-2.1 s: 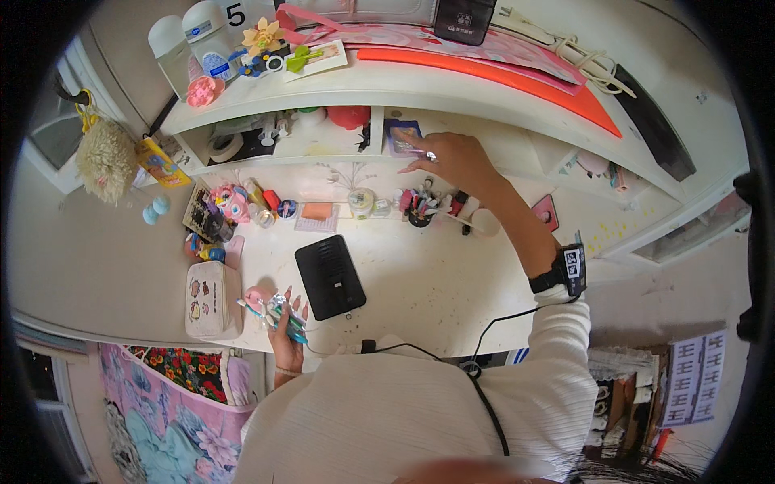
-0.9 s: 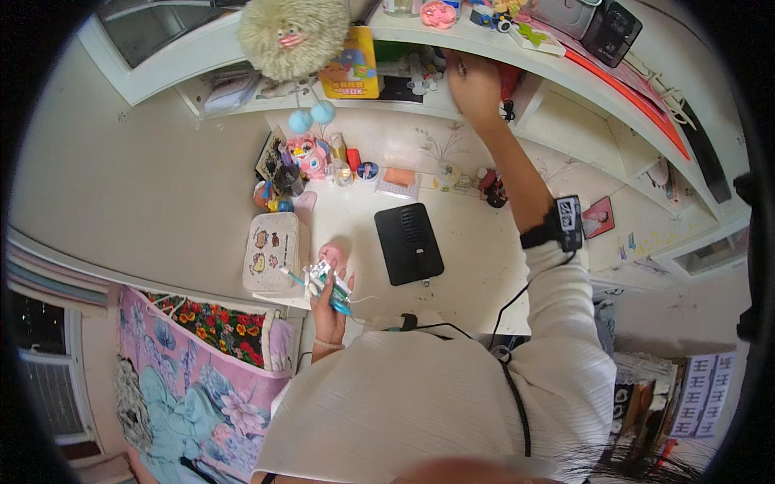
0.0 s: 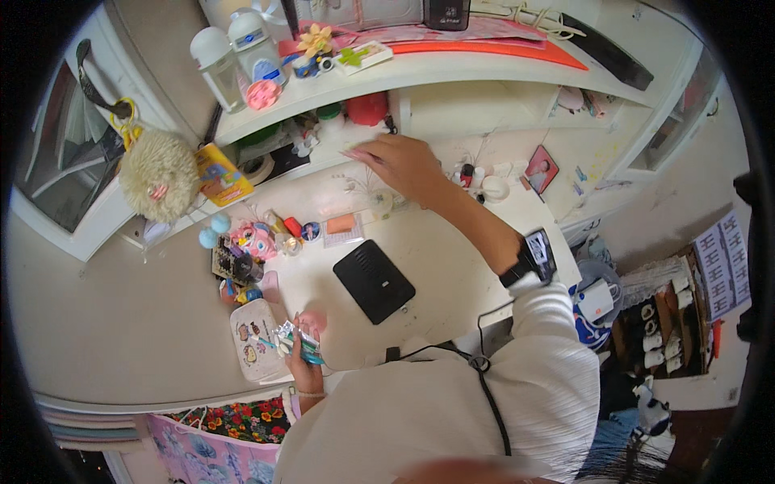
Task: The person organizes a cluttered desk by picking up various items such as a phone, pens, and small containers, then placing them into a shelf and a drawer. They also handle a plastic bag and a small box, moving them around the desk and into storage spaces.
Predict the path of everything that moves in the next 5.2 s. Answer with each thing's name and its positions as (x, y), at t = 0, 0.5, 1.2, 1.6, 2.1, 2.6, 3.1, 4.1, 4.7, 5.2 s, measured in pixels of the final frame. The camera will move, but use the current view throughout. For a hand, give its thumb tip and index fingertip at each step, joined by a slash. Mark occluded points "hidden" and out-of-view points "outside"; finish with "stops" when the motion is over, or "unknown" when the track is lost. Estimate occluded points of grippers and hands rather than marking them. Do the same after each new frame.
bundle of teal toothbrush, pill packs and white cord: (297, 341) (343, 327) (361, 340) (360, 336) (361, 333) (368, 333) (383, 342) (339, 465) outside (293, 477)
left hand: (296, 336)/(292, 322) (343, 323)/(328, 308) (360, 332)/(346, 320) (358, 330)/(345, 318) (360, 327)/(346, 316) (366, 327)/(353, 313) (381, 335)/(364, 324) (334, 463)/(317, 454) outside/(312, 481) (286, 479)/(279, 471)
right hand: (358, 155)/(358, 147) (404, 109)/(402, 103) (419, 138)/(410, 116) (420, 148)/(412, 122) (424, 141)/(414, 123) (427, 142)/(417, 127) (431, 139)/(419, 127) (381, 237)/(365, 243) (299, 266)/(295, 268) (217, 163)/(232, 145)

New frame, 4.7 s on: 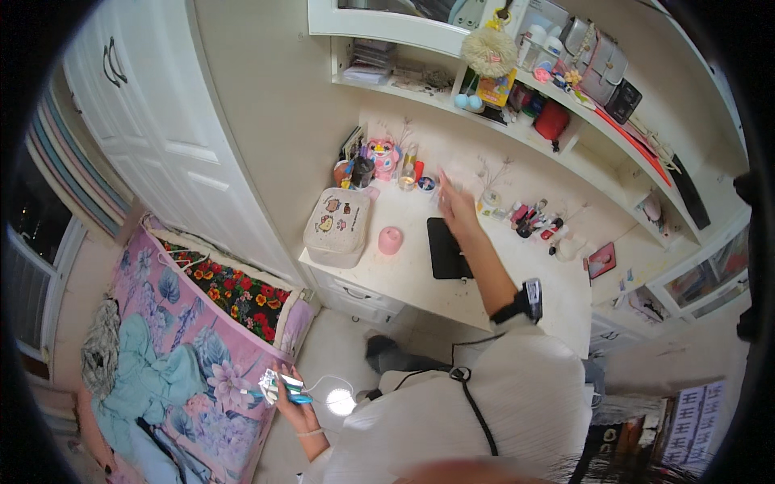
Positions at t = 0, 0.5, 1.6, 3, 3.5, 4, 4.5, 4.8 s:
bundle of teal toothbrush, pill packs and white cord: (281, 387) (256, 351) outside hidden outside outside outside hidden
left hand: (279, 382)/(271, 368) (250, 347)/(245, 338) outside/(247, 481) unknown
right hand: (444, 174)/(437, 175) (418, 82)/(435, 81) (226, 398)/(239, 404) outside outside outside outside outside

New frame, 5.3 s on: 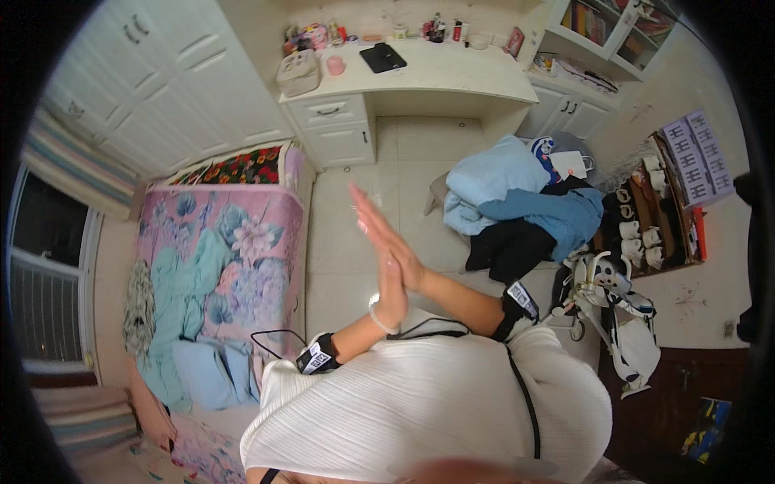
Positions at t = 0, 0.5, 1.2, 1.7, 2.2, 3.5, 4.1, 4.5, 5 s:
left hand: (371, 259)/(361, 221) (355, 94)/(355, 82) (363, 81)/(356, 82) (373, 77)/(362, 79) (375, 70)/(367, 67) (422, 42)/(427, 43) (444, 40)/(447, 42) (456, 46)/(456, 49) (427, 42)/(427, 44)
right hand: (369, 241)/(353, 197) (360, 86)/(359, 77) (411, 74)/(416, 85) (400, 74)/(407, 80) outside outside outside outside outside

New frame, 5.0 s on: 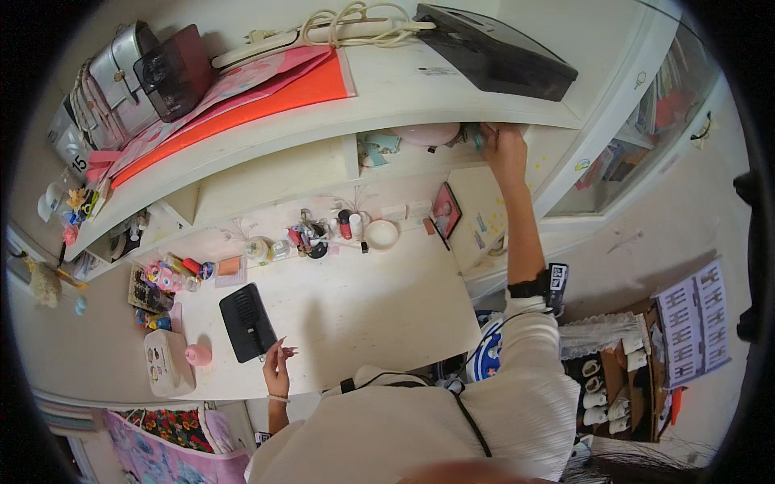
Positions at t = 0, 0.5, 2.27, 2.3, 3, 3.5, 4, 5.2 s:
small long pink box: (489, 133) (485, 161) (198, 182) stops
pale pink ring-shaped lamp: (427, 133) (427, 133) (414, 126) (413, 125) (444, 196) (253, 218) (233, 183) (239, 178)
left hand: (279, 349)/(283, 340) (273, 344)/(277, 334) (231, 331)/(234, 320) (232, 333)/(237, 321) (251, 354)/(256, 346) (253, 352)/(258, 344) (227, 383)/(229, 374) (297, 316)/(313, 290)
right hand: (489, 131)/(491, 117) (508, 183)/(511, 159) (412, 139)/(417, 102) (411, 139)/(419, 103) (462, 234)/(454, 206) (302, 239)/(272, 222) (258, 205)/(248, 165) (409, 226)/(392, 206)

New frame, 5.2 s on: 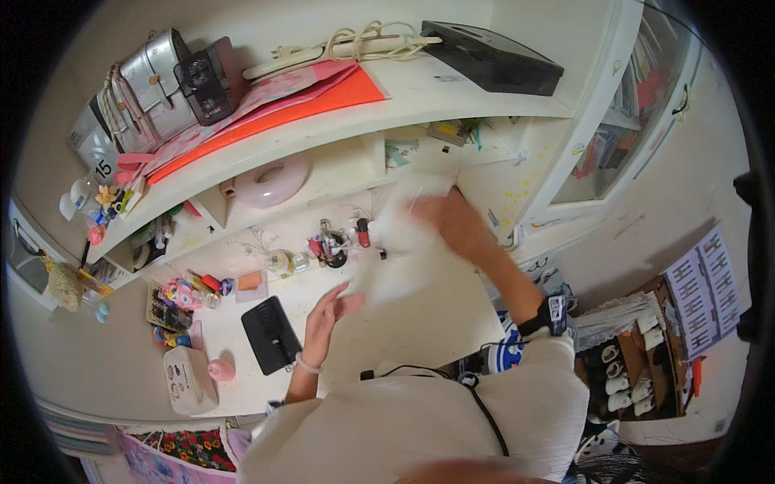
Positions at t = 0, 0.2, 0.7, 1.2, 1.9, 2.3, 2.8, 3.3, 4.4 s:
white oblong plastic case: (400, 242) (388, 280) (361, 277) (348, 299) (332, 314) (287, 344) (271, 351) (311, 325) (362, 294)
teal paper wrapper: (401, 151) (401, 151) (401, 151) (401, 151) (402, 154) (406, 161) (411, 172) (418, 184) (368, 294)
left hand: (333, 310)/(345, 286) (345, 267)/(391, 260) (349, 271)/(359, 248) (330, 287)/(345, 265) (317, 302)/(333, 282) (270, 336)/(283, 312) (253, 343)/(263, 319) (294, 312)/(312, 292) (345, 282)/(352, 264)
right hand: (433, 217)/(416, 200) (410, 292)/(385, 289) (431, 178)/(431, 151) (396, 153)/(396, 133) (387, 148)/(387, 121) (402, 128)/(405, 103) (435, 103)/(439, 88) (433, 162)/(416, 162) (457, 117)/(469, 99)

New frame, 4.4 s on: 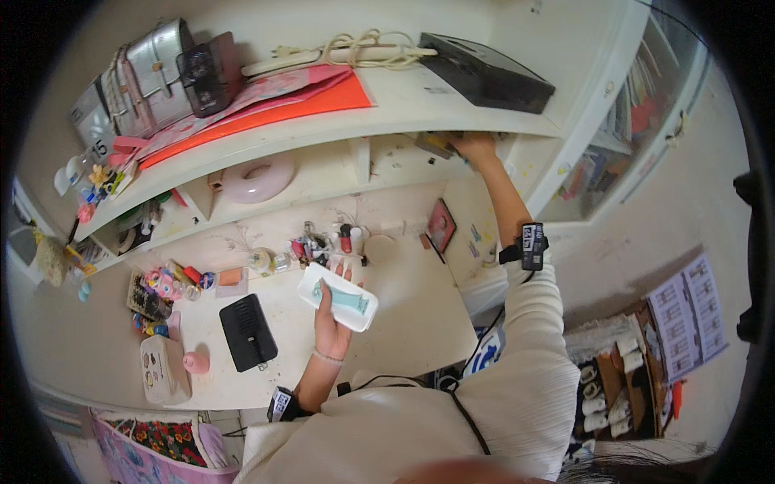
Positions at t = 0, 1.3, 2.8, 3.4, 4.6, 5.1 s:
white oblong plastic case: (338, 298) (373, 289) (384, 287) (397, 266) (348, 328) (341, 349)
teal paper wrapper: (343, 298) (388, 303) hidden hidden hidden hidden
yellow-green tasseled sachet: hidden (369, 285) (379, 289) (394, 264) hidden hidden
blue toothbrush: hidden (472, 139) (378, 267) (391, 247) (302, 282) (290, 306)
gray and yellow pouch: (435, 144) (435, 144) (443, 145) (475, 144) (329, 306) (320, 329)
left hand: (322, 285)/(330, 268) (362, 271)/(367, 255) (383, 266)/(382, 250) (396, 238)/(405, 221) (311, 300)/(336, 280) (300, 325)/(322, 305)
right hand: (448, 131)/(461, 114) (470, 150)/(475, 145) (450, 159)/(447, 132) (487, 167)/(478, 144) (444, 181)/(437, 172) (314, 203)/(302, 197)

